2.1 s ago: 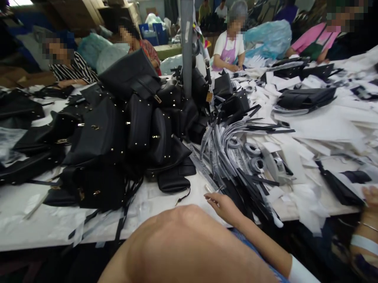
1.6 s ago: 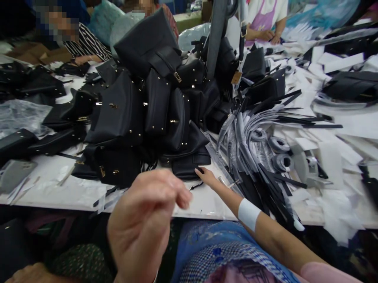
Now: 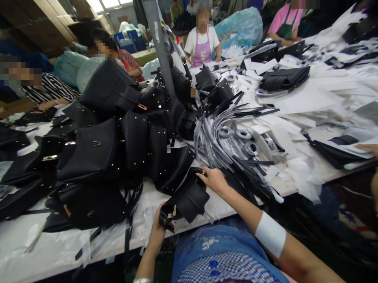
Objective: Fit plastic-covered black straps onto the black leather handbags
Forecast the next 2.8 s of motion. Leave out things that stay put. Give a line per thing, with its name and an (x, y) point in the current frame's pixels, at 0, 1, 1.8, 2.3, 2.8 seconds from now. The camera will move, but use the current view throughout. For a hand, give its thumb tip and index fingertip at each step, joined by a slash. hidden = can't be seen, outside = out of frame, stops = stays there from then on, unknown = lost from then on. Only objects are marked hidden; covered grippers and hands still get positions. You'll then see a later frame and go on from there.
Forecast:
small black leather handbag with gold clasp: (186, 200) (188, 198) (190, 195) (192, 192) (196, 190)
left hand: (171, 213)/(167, 204) (183, 187)/(183, 176) (192, 185)/(190, 172) (193, 185)/(190, 174) (230, 208)/(231, 203)
right hand: (198, 174)/(200, 169) (204, 177)/(209, 171) (209, 192)/(207, 174) (267, 176)/(257, 180) (258, 241)/(258, 245)

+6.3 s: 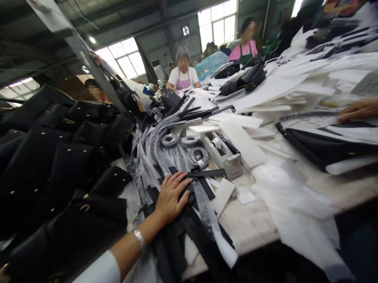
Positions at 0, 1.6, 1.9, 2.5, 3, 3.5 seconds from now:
clear plastic strap sleeve: hidden hidden hidden hidden (125, 219) outside
left hand: (189, 191)/(193, 180) (141, 215)/(148, 201) outside (134, 226)/(148, 218) (136, 244)/(138, 237) outside

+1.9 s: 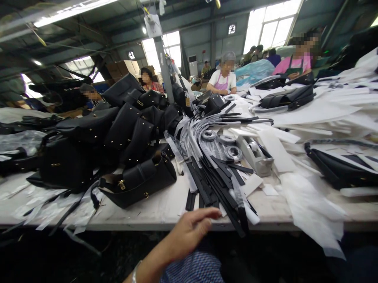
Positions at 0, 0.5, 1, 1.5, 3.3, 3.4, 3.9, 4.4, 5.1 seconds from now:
black leather strap: hidden (239, 202) (230, 237) (228, 240) (233, 248) (238, 248) (226, 282) (219, 255) (202, 239)
clear plastic strap sleeve: hidden hidden (185, 177) (199, 207) (202, 223) (199, 219) (195, 209) (199, 204) (194, 220)
left hand: (208, 218)/(217, 211) (188, 183)/(195, 182) (191, 193)/(192, 189) (209, 245)/(220, 239) (217, 250)/(219, 248) (211, 242)/(213, 240) (202, 230)/(206, 232) (222, 257)/(225, 259) (211, 253)/(216, 254)

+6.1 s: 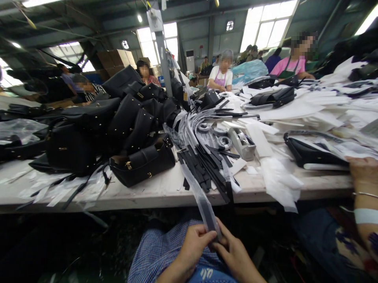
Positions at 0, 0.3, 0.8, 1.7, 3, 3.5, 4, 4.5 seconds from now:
small black leather handbag with gold clasp: (144, 163) (144, 163) (144, 163) (144, 163) (144, 163) (144, 163) (144, 163) (151, 165)
black leather strap: (204, 208) (206, 217) (219, 224) (185, 239) (143, 175) (104, 162) (121, 147) (148, 115)
clear plastic strap sleeve: (198, 195) (195, 194) (195, 185) (130, 251) hidden (60, 165) (101, 161) (118, 115)
left hand: (217, 228)/(219, 229) (213, 222)/(216, 223) (223, 230)/(222, 220) (140, 243)/(131, 256) (118, 190)/(129, 184) (69, 175)/(85, 165) (104, 153)/(117, 160) (140, 103)/(140, 115)
right hand: (214, 246)/(214, 219) (218, 251)/(215, 228) (229, 236)/(223, 243) (237, 238)/(232, 236) (161, 162)/(162, 163) (131, 150)/(138, 153) (136, 131)/(138, 139) (166, 125)/(165, 128)

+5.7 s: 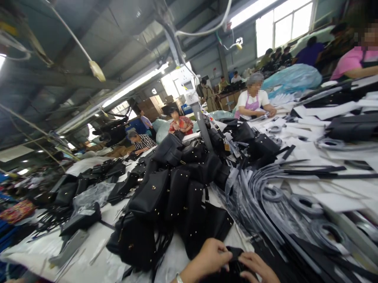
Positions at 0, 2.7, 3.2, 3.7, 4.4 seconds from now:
small black leather handbag with gold clasp: (227, 269) hidden hidden outside (209, 279)
black leather strap: (234, 253) hidden hidden (237, 276) outside
left hand: (230, 253)/(230, 262) (148, 263)/(156, 259) outside (226, 272)/(228, 270) outside/(243, 276)

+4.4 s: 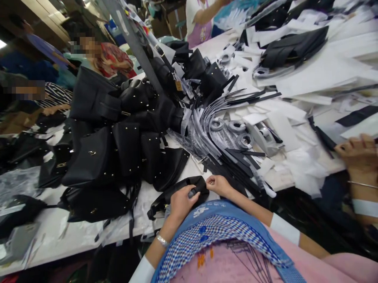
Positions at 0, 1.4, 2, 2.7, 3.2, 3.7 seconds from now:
small white stick-shaped tool: hidden hidden hidden hidden (192, 159) (205, 178)
left hand: (197, 193)/(196, 186) (194, 192)/(188, 191) (194, 190)/(192, 197) stops
right hand: (207, 186)/(206, 185) (200, 190)/(198, 187) (197, 191)/(197, 188) (195, 181)/(198, 182) (196, 166)/(197, 162) (201, 184)/(202, 187)

